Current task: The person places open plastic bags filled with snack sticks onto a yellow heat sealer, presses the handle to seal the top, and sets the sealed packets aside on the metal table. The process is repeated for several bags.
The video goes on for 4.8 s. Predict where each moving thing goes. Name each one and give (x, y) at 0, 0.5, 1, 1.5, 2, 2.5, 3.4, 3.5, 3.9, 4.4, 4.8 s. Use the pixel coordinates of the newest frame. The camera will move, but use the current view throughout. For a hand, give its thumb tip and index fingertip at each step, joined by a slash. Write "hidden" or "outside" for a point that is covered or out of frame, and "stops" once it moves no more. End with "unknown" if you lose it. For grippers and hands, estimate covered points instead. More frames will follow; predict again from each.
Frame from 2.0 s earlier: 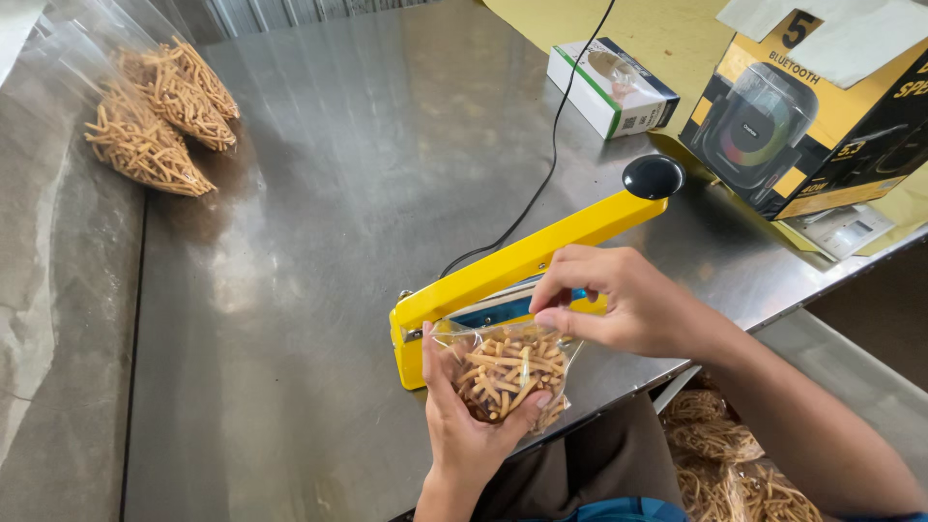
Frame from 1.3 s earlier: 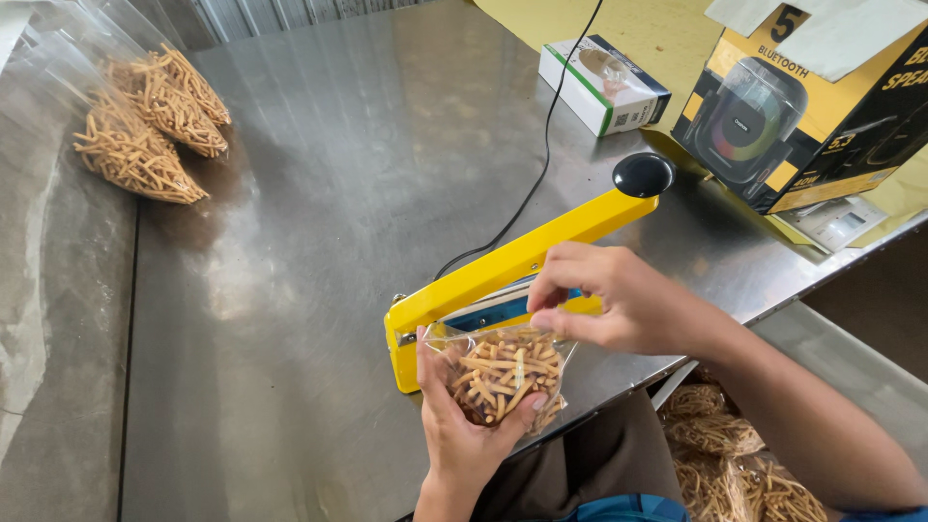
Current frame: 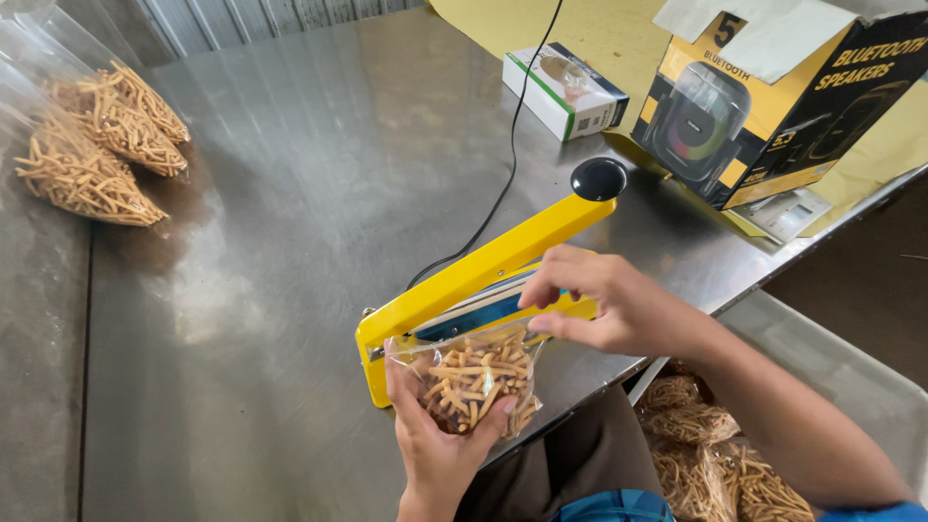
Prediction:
right hand: (544, 329)/(541, 306) (528, 318)/(525, 305) (512, 325)/(515, 320) (517, 335)/(511, 319) (525, 308)/(520, 297) (540, 271)/(543, 269) (544, 320)/(546, 310) (549, 302)/(550, 295) (546, 318)/(549, 310) (549, 311)/(558, 304) (611, 255)/(616, 290)

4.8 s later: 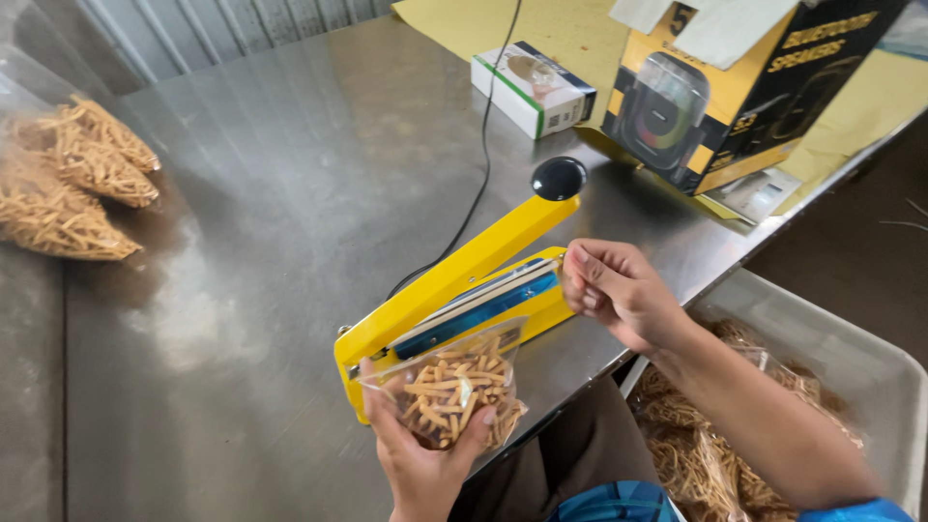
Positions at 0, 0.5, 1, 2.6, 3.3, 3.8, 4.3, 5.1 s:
clear bag of snack sticks: (454, 393) (526, 432) (747, 488) hidden hidden hidden hidden hidden
clear bag of snack sticks: (46, 212) (46, 212) (46, 212) (46, 212) (69, 210) (73, 228) (406, 397) (489, 366)
left hand: (487, 410)/(359, 365) (549, 442)/(423, 359) (728, 449)/(670, 394) outside (150, 233)/(54, 267) (123, 271)/(85, 260) (377, 462)/(362, 398) (482, 349)/(475, 323)
right hand: (579, 253)/(587, 287) (652, 288)/(647, 296) (799, 306)/(773, 311) (527, 412)/(539, 424) unknown

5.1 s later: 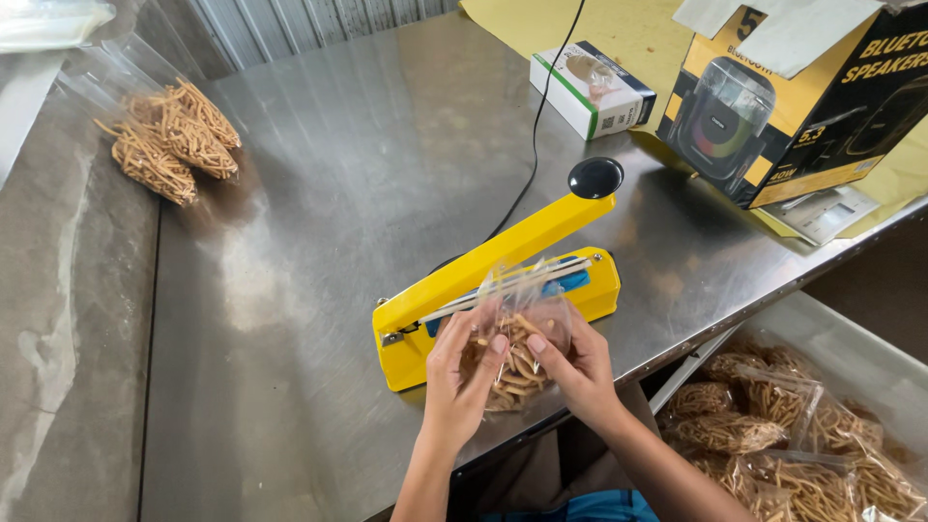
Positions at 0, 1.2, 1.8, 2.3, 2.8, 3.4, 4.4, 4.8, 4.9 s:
left hand: (505, 338)/(501, 313) (474, 355)/(467, 334) (426, 345)/(424, 333) (388, 369)/(391, 338) (409, 381)/(378, 330) (392, 378)/(386, 365) (361, 312)/(349, 322) (303, 341)/(315, 333) (282, 359)/(305, 349)
right hand: (534, 341)/(527, 314) (572, 332)/(550, 319) (577, 319)/(567, 317) (579, 325)/(574, 315) stops

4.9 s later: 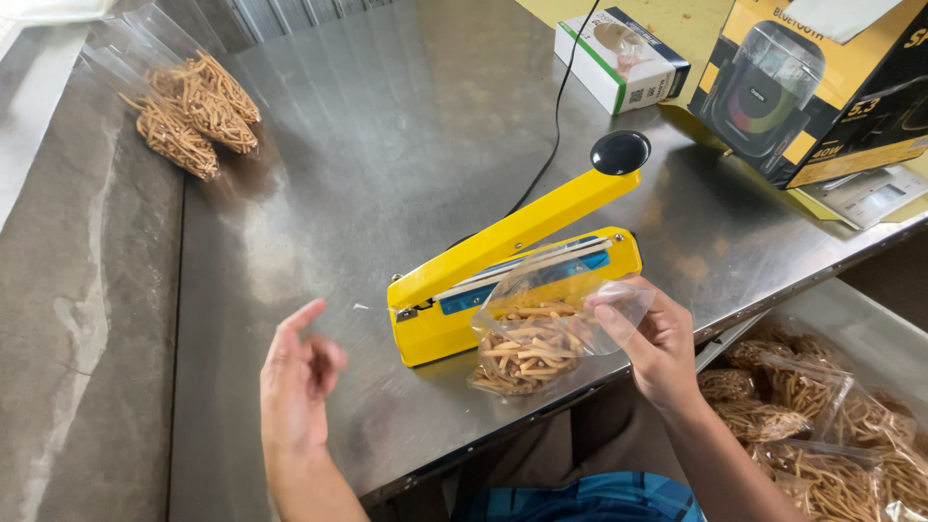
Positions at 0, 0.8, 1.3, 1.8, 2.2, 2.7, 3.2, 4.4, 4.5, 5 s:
clear bag of snack sticks: (529, 342) (528, 343) (534, 348) (551, 342) (540, 357) (555, 343) (555, 336) (548, 350) (557, 353) (549, 354)
left hand: (301, 334)/(324, 325) (476, 309)/(476, 302) (528, 335)/(503, 301) (534, 343)/(545, 315) (519, 340)/(499, 306) (512, 328)/(512, 313) (494, 315)/(497, 310) (480, 331)/(476, 326) (476, 332)/(473, 325) (466, 295)/(449, 302)
right hand: (603, 313)/(599, 302) (618, 303)/(609, 299) (570, 323)/(564, 304) (570, 337)/(569, 325) (579, 333)/(573, 315) (604, 306)/(590, 295) (637, 288)/(637, 277) (639, 297)/(641, 296) (650, 296)/(654, 293) (577, 248)/(580, 250)

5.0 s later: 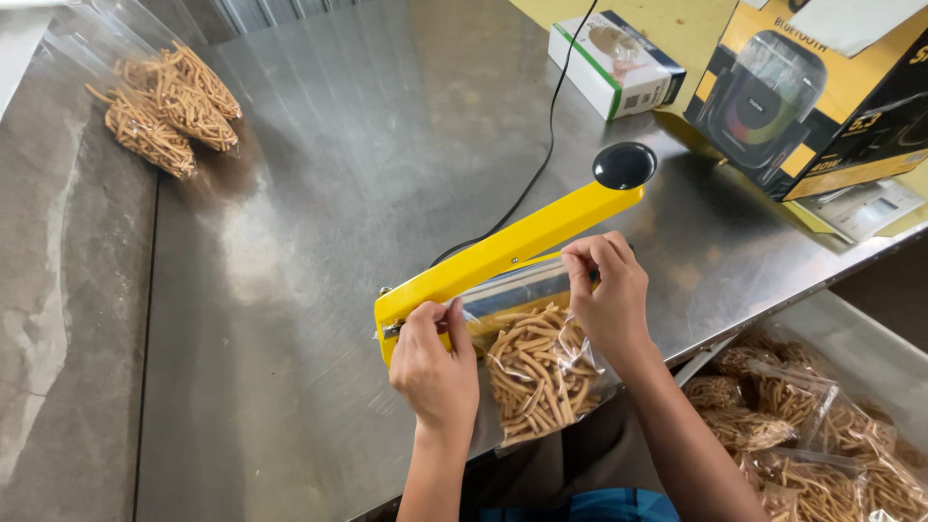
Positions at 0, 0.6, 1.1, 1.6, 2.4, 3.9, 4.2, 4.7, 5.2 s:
clear bag of snack sticks: (541, 362) (540, 355) (539, 363) (536, 371) (528, 348) (535, 355) (530, 353) (542, 363) (541, 366)
yellow heat sealer: (508, 283) (508, 283) (508, 283) (508, 283) (508, 283) (508, 283) (503, 297) (508, 305) (505, 304)
left hand: (457, 302)/(439, 309) (566, 411)/(508, 347) (565, 420)/(510, 360) (560, 427)/(505, 365) (539, 432)/(504, 374) (551, 399)/(508, 349) (541, 397)/(499, 348) (513, 373)/(514, 342) (515, 387)/(515, 341)
right hand: (570, 254)/(573, 256) (570, 251)/(566, 252) (566, 240)/(562, 226) (566, 250)/(567, 241) (485, 381)/(484, 359) (545, 102)/(547, 99) (541, 218)/(547, 239) (552, 231)/(557, 244) (556, 229)/(554, 244)

